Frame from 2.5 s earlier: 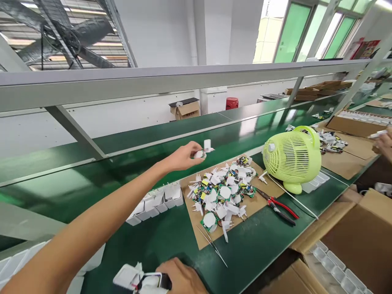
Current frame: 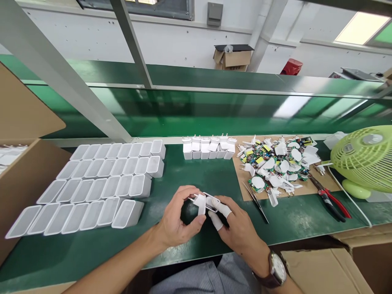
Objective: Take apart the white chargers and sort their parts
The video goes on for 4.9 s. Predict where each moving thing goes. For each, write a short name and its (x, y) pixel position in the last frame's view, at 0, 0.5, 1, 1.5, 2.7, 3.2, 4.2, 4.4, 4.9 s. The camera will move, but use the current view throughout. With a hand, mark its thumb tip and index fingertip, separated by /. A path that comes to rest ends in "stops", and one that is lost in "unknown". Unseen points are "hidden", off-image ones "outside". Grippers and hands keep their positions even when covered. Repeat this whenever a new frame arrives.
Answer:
white charger: (205, 203) (207, 206) (208, 209) (211, 203) (189, 190) (173, 149) hidden hidden hidden
bunch of white chargers: (195, 149) (195, 149) (195, 149) (195, 149) (195, 149) (195, 149) (217, 211) (212, 206) (206, 208)
left hand: (202, 214)/(200, 193) (212, 225)/(203, 192) (211, 221)/(203, 195) (209, 218)/(214, 205) (193, 206)/(188, 194) (181, 158)/(175, 148) (203, 227)/(231, 200) (209, 237)/(213, 166) (209, 225)/(201, 172)
right hand: (215, 212)/(209, 199) (215, 204)/(207, 196) (214, 205)/(202, 203) (209, 214)/(219, 185) unknown

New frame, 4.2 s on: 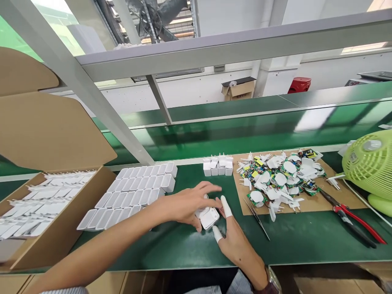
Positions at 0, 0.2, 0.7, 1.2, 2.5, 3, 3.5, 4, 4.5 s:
bunch of white chargers: (208, 215) (206, 212) (201, 215) (196, 215) outside (1, 272) hidden hidden hidden
bunch of white chargers: (215, 167) (215, 167) (215, 167) (215, 167) (215, 167) (215, 167) (215, 167) (215, 166) (205, 193)
left hand: (200, 232)/(223, 208) (204, 240)/(208, 179) (208, 234)/(198, 184) (207, 230)/(186, 193) outside (24, 269)/outside (111, 173)/(115, 153) (219, 177)/(218, 159) (198, 206)/(212, 183)
right hand: (217, 228)/(224, 196) (216, 230)/(224, 193) (213, 238)/(210, 199) (212, 240)/(210, 200) unknown

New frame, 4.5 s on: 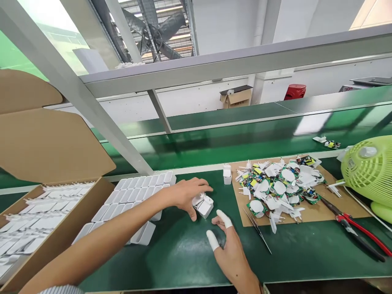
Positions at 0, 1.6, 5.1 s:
cardboard box of chargers: (43, 225) (43, 225) (28, 260)
left hand: (196, 218)/(210, 193) (199, 220)/(197, 198) outside
right hand: (214, 233)/(217, 212) (205, 222)/(207, 190) (85, 171)/(107, 150)

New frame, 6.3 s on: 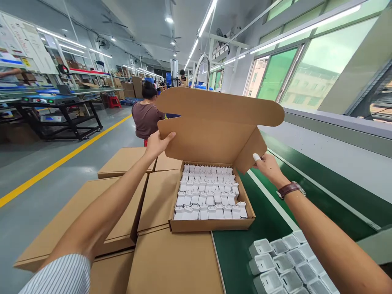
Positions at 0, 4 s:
left hand: (174, 134)/(166, 132) (182, 177)/(188, 173)
right hand: (251, 153)/(252, 160) (197, 183)/(197, 180)

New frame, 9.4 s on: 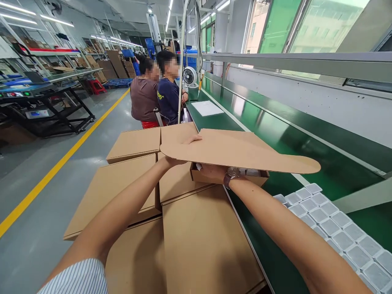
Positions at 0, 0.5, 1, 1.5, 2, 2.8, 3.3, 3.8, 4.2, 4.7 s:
cardboard box of chargers: (228, 158) (229, 163) (233, 149) (233, 149) (233, 151) (228, 152) (228, 152) (229, 149) (229, 156) (228, 143)
left hand: (197, 158)/(204, 139) (200, 161)/(203, 146) (207, 145)/(205, 132) (207, 148)/(206, 133) (205, 148)/(208, 134) (199, 152)/(205, 134) unknown

